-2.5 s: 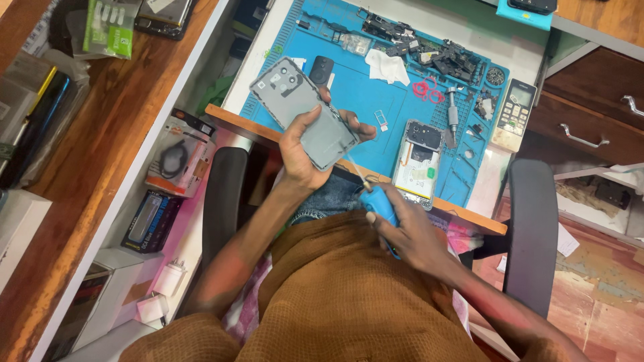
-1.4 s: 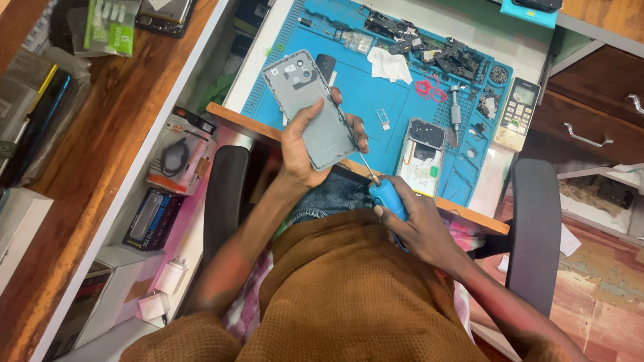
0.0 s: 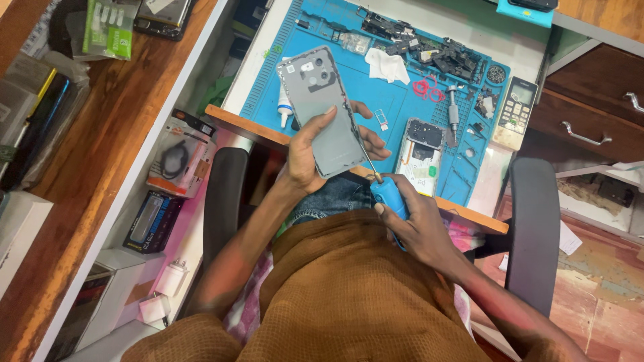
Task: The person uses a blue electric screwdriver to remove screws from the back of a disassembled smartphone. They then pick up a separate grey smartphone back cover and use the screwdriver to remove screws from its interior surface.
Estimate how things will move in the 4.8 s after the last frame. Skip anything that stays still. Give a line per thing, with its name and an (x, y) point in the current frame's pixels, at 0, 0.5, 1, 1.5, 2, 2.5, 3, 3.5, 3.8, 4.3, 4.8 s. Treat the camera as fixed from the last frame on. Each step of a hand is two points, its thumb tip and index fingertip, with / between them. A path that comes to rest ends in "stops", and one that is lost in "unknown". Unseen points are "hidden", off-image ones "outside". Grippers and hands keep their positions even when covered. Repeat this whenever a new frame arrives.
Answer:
grey smartphone back cover: (321, 112) (329, 115) (331, 116) (338, 118) (335, 114) (346, 121) (348, 121) (346, 122) (346, 123) (348, 120) (354, 124)
blue electric screwdriver: (389, 200) (390, 200) (392, 199) (394, 195) (395, 195) (398, 191) (400, 189) stops
left hand: (328, 106)/(367, 115) (337, 115)/(369, 125) (340, 115)/(372, 125) (351, 123)/(379, 128) (347, 119)/(378, 122) (361, 133)/(388, 130) (365, 136)/(390, 129) (365, 138)/(391, 128) (367, 142)/(393, 128) (345, 118)/(377, 90) (354, 117)/(382, 92)
right hand: (377, 205)/(378, 180) (376, 205)/(377, 179) (378, 202)/(380, 178) (380, 199)/(384, 176) (382, 198)/(384, 175) (384, 195)/(388, 172) (387, 193)/(392, 170) (386, 193)/(391, 161) (386, 194)/(392, 166) (387, 199)/(392, 169) (387, 192)/(391, 168)

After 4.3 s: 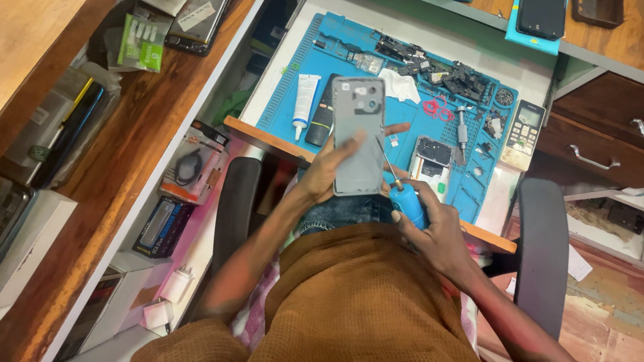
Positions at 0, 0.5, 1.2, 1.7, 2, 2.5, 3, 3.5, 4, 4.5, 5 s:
grey smartphone back cover: (358, 136) (364, 140) (366, 142) (373, 147) (372, 147) (377, 150) (384, 157) stops
blue electric screwdriver: (408, 206) (408, 201) (413, 198) (415, 196) (413, 198) (415, 195) stops
left hand: (356, 134)/(387, 108) (365, 133)/(391, 110) (368, 134)/(394, 117) (375, 141)/(401, 126) (375, 141)/(399, 125) (379, 145)/(403, 129) (387, 152)/(412, 136) (388, 155)/(412, 138) (384, 151)/(407, 132) stops
right hand: (394, 213)/(399, 184) (395, 206)/(399, 183) (399, 203)/(403, 180) (402, 199)/(408, 175) (401, 201)/(405, 177) (402, 197)/(407, 178) stops

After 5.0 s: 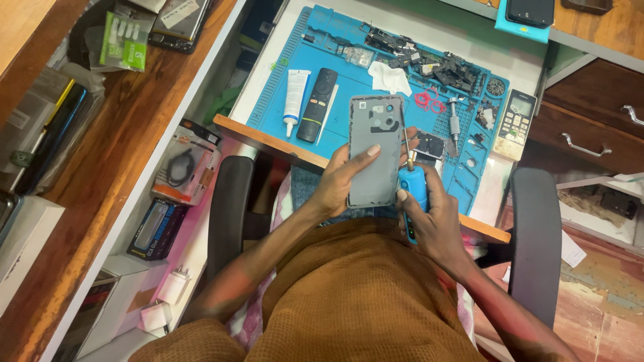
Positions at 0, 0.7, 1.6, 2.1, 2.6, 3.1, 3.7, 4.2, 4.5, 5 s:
grey smartphone back cover: (375, 152) (380, 156) (395, 177) (386, 145) (337, 146) (320, 132) (321, 132) (320, 129) stops
blue electric screwdriver: (413, 189) (416, 188) (455, 174) (452, 175) (420, 193) (391, 209) (390, 208) (387, 210) (387, 209) (390, 204)
left hand: (377, 147)/(399, 127) (383, 155)/(406, 134) (389, 164)/(406, 127) (410, 205)/(413, 132) (346, 130)/(385, 107) (321, 114)/(361, 93) (325, 113)/(362, 94) (324, 111)/(359, 93) stops
right hand: (398, 190)/(404, 169) (401, 187)/(407, 169) (447, 173)/(449, 152) (429, 173)/(438, 152) (401, 200)/(410, 161) (378, 213)/(370, 189) (379, 210)/(374, 188) (374, 214)/(371, 192) (376, 213)/(372, 191) (380, 208)/(376, 186)

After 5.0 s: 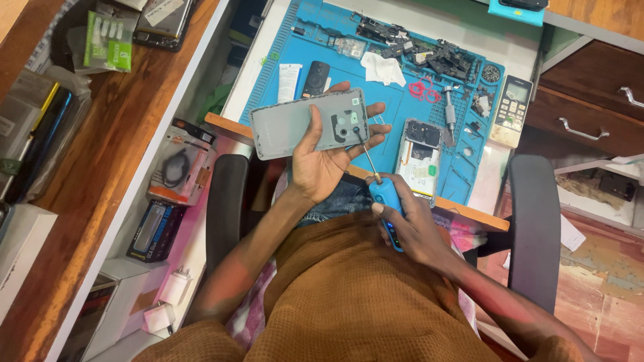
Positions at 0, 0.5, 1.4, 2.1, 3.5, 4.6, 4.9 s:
grey smartphone back cover: (310, 125) (310, 125) (309, 126) (313, 128) (320, 131) (326, 133) (329, 136)
blue electric screwdriver: (385, 200) (388, 199) (391, 196) (393, 195) (396, 194) stops
left hand: (310, 106)/(347, 86) (312, 107)/(349, 87) (310, 107)/(351, 88) (315, 110)/(364, 91) (323, 114)/(373, 98) (326, 118)/(376, 99) (331, 120)/(382, 103)
right hand: (375, 204)/(370, 182) (376, 202)/(371, 181) (380, 198)/(377, 178) (381, 199)/(381, 176) (381, 196)/(383, 175) (384, 195)/(385, 173) (386, 193)/(388, 170)

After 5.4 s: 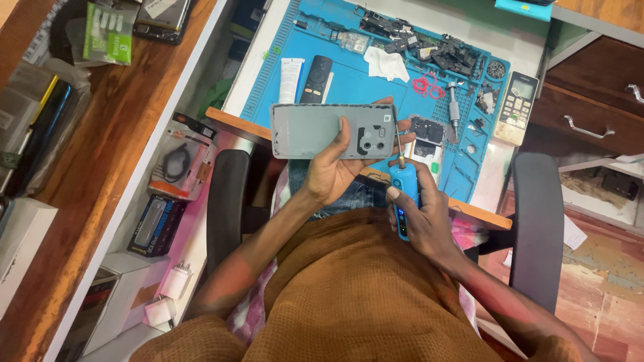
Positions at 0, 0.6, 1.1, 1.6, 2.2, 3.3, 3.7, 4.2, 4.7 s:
grey smartphone back cover: (332, 132) (331, 130) (311, 118) (308, 112) (307, 119) (307, 117) (309, 117) (309, 117) (318, 120)
blue electric screwdriver: (404, 187) (402, 187) (406, 183) (395, 194) (396, 197) (401, 190) stops
left hand: (342, 118)/(390, 102) (340, 118)/(388, 106) (337, 125)/(362, 109) (325, 112)/(352, 120) (324, 114)/(351, 123) (323, 110)/(356, 119) (323, 111)/(357, 121) (322, 110)/(356, 120) (331, 114)/(364, 129)
right hand: (390, 188)/(392, 165) (389, 189)/(391, 166) (392, 195)/(392, 166) (380, 206)/(378, 178) (381, 207)/(379, 181) (388, 202)/(388, 176) stops

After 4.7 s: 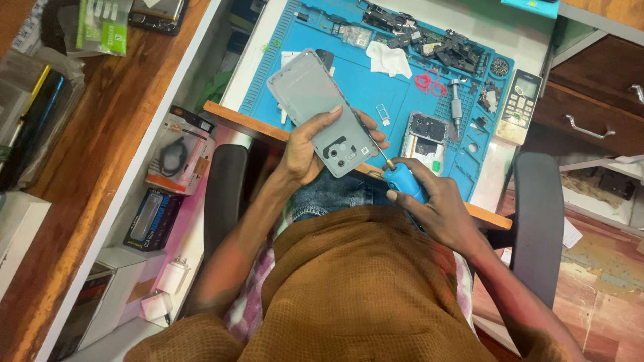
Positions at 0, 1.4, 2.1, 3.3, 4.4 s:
left hand: (335, 107)/(368, 123) (317, 93)/(358, 104) (343, 109)/(377, 127) (342, 108)/(377, 111) (352, 121)/(378, 129)

